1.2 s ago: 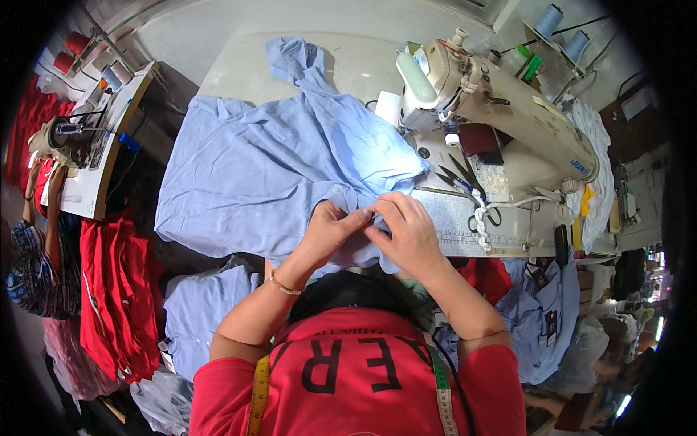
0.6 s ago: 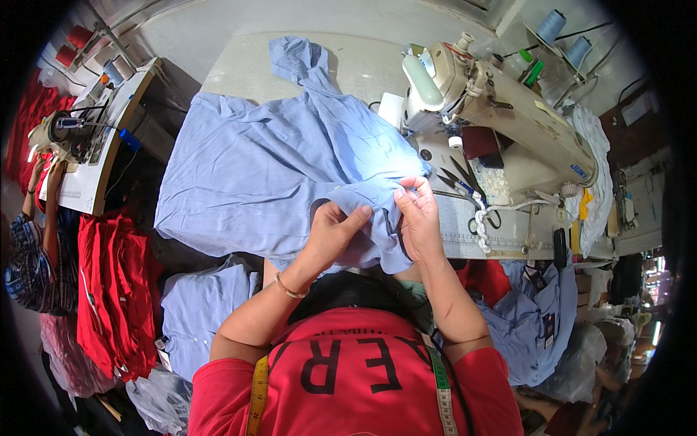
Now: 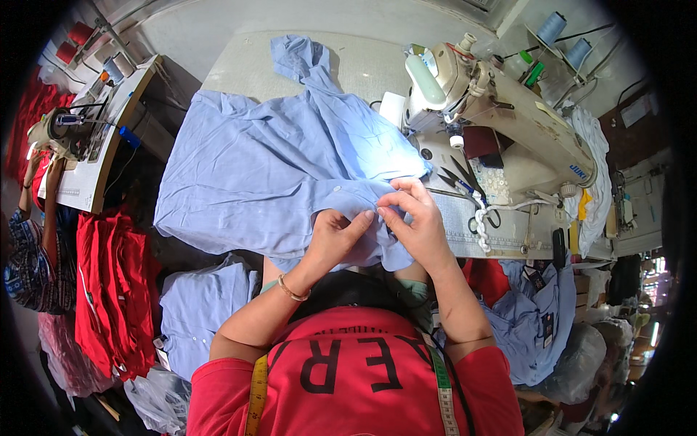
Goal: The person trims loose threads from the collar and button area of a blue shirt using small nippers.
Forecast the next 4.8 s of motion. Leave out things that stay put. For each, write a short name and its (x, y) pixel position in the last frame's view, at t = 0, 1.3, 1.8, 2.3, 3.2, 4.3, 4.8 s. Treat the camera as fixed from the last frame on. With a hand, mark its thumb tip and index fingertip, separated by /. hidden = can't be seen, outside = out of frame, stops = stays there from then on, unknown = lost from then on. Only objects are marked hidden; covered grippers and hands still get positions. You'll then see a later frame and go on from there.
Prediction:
left hand: (368, 216)/(369, 218) (374, 214)/(379, 222) (375, 217)/(371, 213) (370, 213)/(371, 212) (356, 194)/(356, 186) (355, 206)/(352, 209) (370, 220)/(367, 218)

